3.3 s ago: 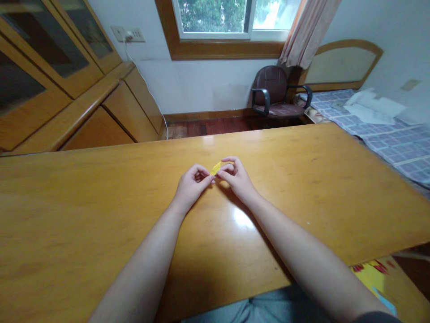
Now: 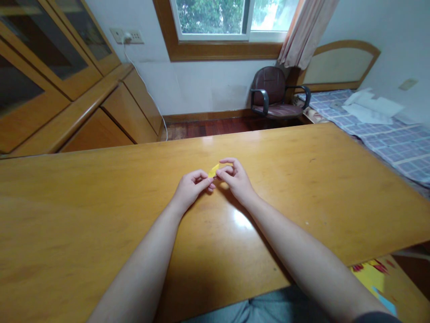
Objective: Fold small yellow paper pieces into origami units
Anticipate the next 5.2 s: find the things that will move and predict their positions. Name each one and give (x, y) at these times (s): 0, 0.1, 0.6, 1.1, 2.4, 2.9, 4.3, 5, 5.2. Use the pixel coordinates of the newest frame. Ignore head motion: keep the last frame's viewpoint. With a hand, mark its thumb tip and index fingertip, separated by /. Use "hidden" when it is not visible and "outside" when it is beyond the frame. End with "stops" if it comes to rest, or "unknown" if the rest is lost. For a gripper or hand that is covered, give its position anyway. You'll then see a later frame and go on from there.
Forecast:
left hand: (215, 179)/(210, 184) (215, 180)/(210, 184) (214, 179)/(210, 182) (208, 174)/(206, 177) (207, 174)/(206, 176) (208, 174)/(206, 176) (210, 175)/(208, 176) (206, 172)/(208, 177) (205, 171)/(208, 176)

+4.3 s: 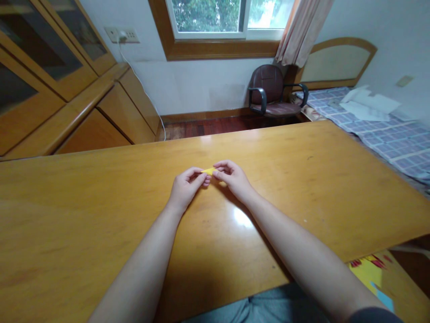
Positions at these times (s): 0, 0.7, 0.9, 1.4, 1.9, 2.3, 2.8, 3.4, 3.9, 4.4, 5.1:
right hand: (213, 174)/(215, 168) (213, 174)/(215, 169) (213, 174)/(215, 168) (212, 175)/(214, 169) (211, 176)/(213, 166) (212, 176)/(214, 167) (211, 175)/(212, 174) (210, 176)/(210, 176) (212, 177)/(211, 180) stops

